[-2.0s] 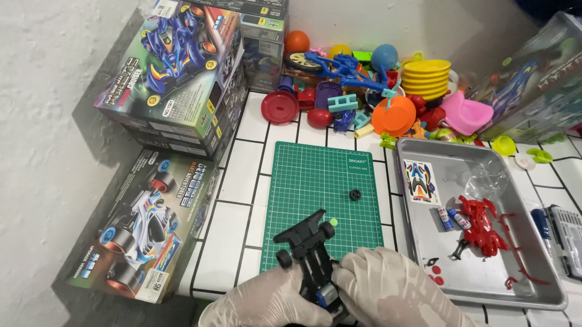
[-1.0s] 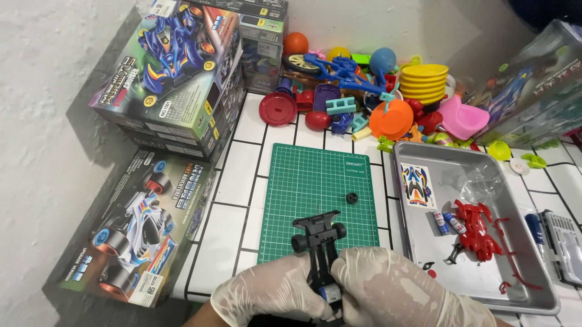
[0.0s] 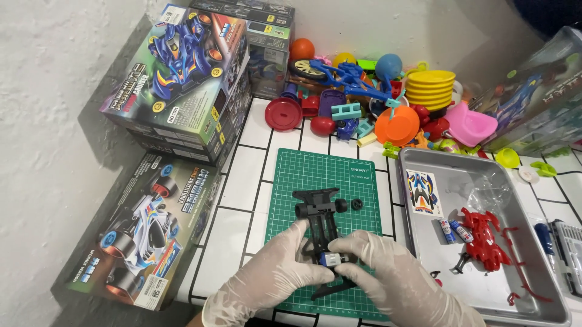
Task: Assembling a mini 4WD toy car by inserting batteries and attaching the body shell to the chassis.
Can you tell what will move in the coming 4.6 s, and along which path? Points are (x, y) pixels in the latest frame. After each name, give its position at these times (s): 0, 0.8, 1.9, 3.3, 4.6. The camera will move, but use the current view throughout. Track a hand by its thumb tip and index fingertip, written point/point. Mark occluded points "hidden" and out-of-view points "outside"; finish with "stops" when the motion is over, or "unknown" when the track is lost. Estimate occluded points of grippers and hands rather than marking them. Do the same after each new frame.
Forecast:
black toy car chassis: (324, 236) (302, 213) stops
small silver motor with blue cap: (330, 259) (362, 253) (388, 306) outside (387, 325)
left hand: (336, 272)/(338, 232) (305, 233)/(285, 200) (386, 310)/(384, 291) outside/(424, 323) outside/(392, 308)
right hand: (338, 267)/(330, 248) (365, 263)/(362, 246) outside/(391, 282) (383, 298)/(391, 315) outside/(383, 288)

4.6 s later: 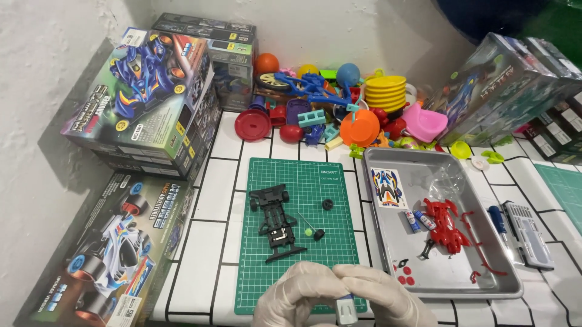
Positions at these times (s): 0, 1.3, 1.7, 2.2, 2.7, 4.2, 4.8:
black toy car chassis: (276, 220) (276, 220) (276, 220) (275, 220) (277, 220) (310, 266) (311, 259)
small silver motor with blue cap: (346, 309) (294, 265) (299, 256) (341, 250) (356, 254) (345, 262) (340, 268)
left hand: outside/(347, 291) (293, 271)/(289, 254) (294, 266)/(291, 245) (276, 215)/(253, 228) (270, 211)/(262, 220) (295, 249)/(308, 251) (300, 251)/(333, 241)
right hand: outside/(345, 277) (311, 295)/(315, 255) (302, 266)/(301, 247) (350, 253)/(326, 245) (363, 257)/(343, 250) (353, 266)/(339, 257) (347, 274)/(336, 262)

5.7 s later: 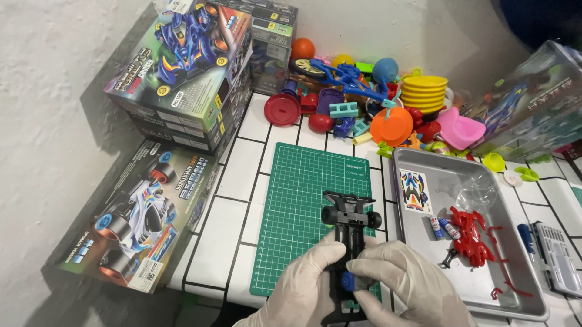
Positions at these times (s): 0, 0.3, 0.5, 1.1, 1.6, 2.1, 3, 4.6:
black toy car chassis: (349, 250) (350, 249) (351, 251) (352, 241) (338, 236) (337, 227) (336, 243) (289, 216)
small silver motor with blue cap: (353, 282) (355, 283) (355, 287) (350, 279) (345, 279) (337, 276) (337, 270) (308, 236)
left hand: (339, 242)/(372, 226) (341, 247)/(373, 231) (343, 248)/(375, 234) (346, 244)/(376, 230) (346, 266)/(370, 234) (350, 278)/(372, 237) (360, 259)/(358, 224) (285, 234)/(276, 213)
right hand: (359, 286)/(352, 265) (360, 288)/(355, 268) (357, 293)/(352, 272) (353, 289)/(348, 267) (381, 296)/(372, 260) (365, 289)/(358, 272) (361, 301)/(369, 254) (337, 220)/(336, 226)

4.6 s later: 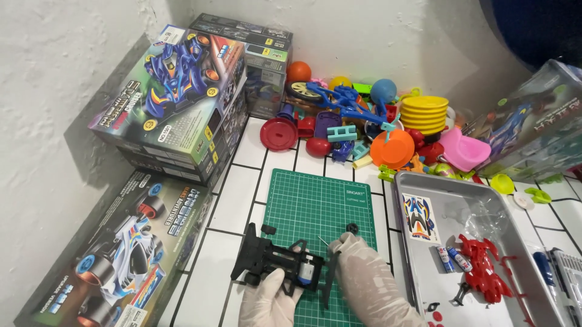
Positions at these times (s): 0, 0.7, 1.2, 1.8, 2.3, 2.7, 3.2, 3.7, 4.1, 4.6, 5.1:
black toy car chassis: (280, 263) (285, 268) (294, 287) (339, 310) (339, 310) (339, 310) (339, 310) (358, 305) (350, 326) outside outside
small silver motor with blue cap: (306, 272) (301, 263) (308, 282) (328, 286) (328, 286) (328, 286) (328, 286) (330, 281) (331, 290) outside outside
small green gear: hidden hidden hidden hidden (333, 273) hidden hidden hidden (329, 270) (345, 306) (340, 317)
metal axle with black wheel: (327, 244) (328, 254) (341, 255) (341, 304) (366, 291) outside outside (341, 326) (346, 321) outside outside
left hand: (280, 272)/(271, 247) (270, 264)/(273, 250) (272, 288)/(292, 280) (326, 324)/(331, 303) (327, 277)/(330, 279) (330, 275)/(329, 280) (329, 274)/(329, 279) (327, 264)/(324, 271) (324, 267)/(321, 278) (342, 305)/(341, 316) (334, 320)/outside
right hand: (338, 251)/(336, 257) (336, 265)/(328, 254) (341, 261)/(341, 263) (343, 311)/(346, 312) (369, 306)/(365, 295) outside outside outside/(341, 317) outside/(347, 319) outside outside

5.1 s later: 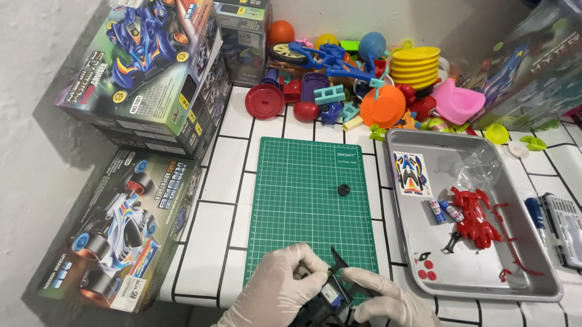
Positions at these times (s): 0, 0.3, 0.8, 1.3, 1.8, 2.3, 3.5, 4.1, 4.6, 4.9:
black toy car chassis: (320, 306) (313, 306) (305, 305) (316, 306) (326, 311) (327, 319) outside outside outside outside
small silver motor with blue cap: (331, 294) (332, 298) (331, 301) (334, 303) (333, 309) outside hidden hidden outside outside
small green gear: (329, 272) (329, 274) (328, 278) (334, 276) hidden hidden outside outside outside outside
left hand: (325, 275)/(320, 284) (322, 279)/(321, 286) (322, 280)/(321, 288) (328, 280)/(333, 283) (328, 286)/(332, 287) (329, 303)/(332, 312) outside outside outside outside/(334, 324)
right hand: (364, 326)/(355, 319) (363, 315)/(361, 325) (359, 314)/outside (367, 307)/(355, 286) (356, 324)/(341, 275) outside/(337, 313) outside outside outside/(327, 308) outside/(350, 314)

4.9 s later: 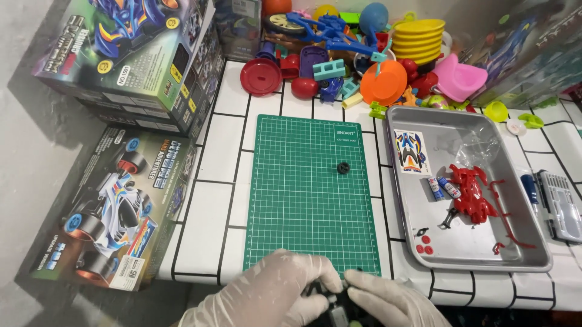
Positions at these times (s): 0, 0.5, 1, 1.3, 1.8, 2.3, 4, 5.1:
black toy car chassis: (331, 313) (309, 297) (332, 296) (337, 299) (338, 297) (345, 300) (342, 293) (340, 189)
small silver motor with blue cap: (338, 316) (322, 290) (344, 289) (349, 294) (351, 289) (352, 300) (360, 292) (358, 211)
small green gear: (332, 299) (337, 296) (353, 277) (347, 272) (347, 266) (351, 278) (357, 268) (375, 204)
metal axle with black wheel: hidden hidden (362, 308) (367, 309) (370, 306) hidden (375, 298) (345, 230)
left hand: (327, 297)/(338, 293) (310, 280)/(316, 276) (325, 275)/(335, 271) (327, 280)/(339, 274) (341, 271)/(354, 256) (344, 280)/(355, 275) (351, 283)/(390, 282) (328, 179)/(308, 120)
right hand: (361, 324)/(351, 284) (372, 325)/(370, 295) (392, 310)/(378, 297) (390, 314)/(367, 283) (380, 308)/(370, 284) (397, 316)/(371, 295) (395, 300)/(375, 281) (354, 225)/(340, 206)

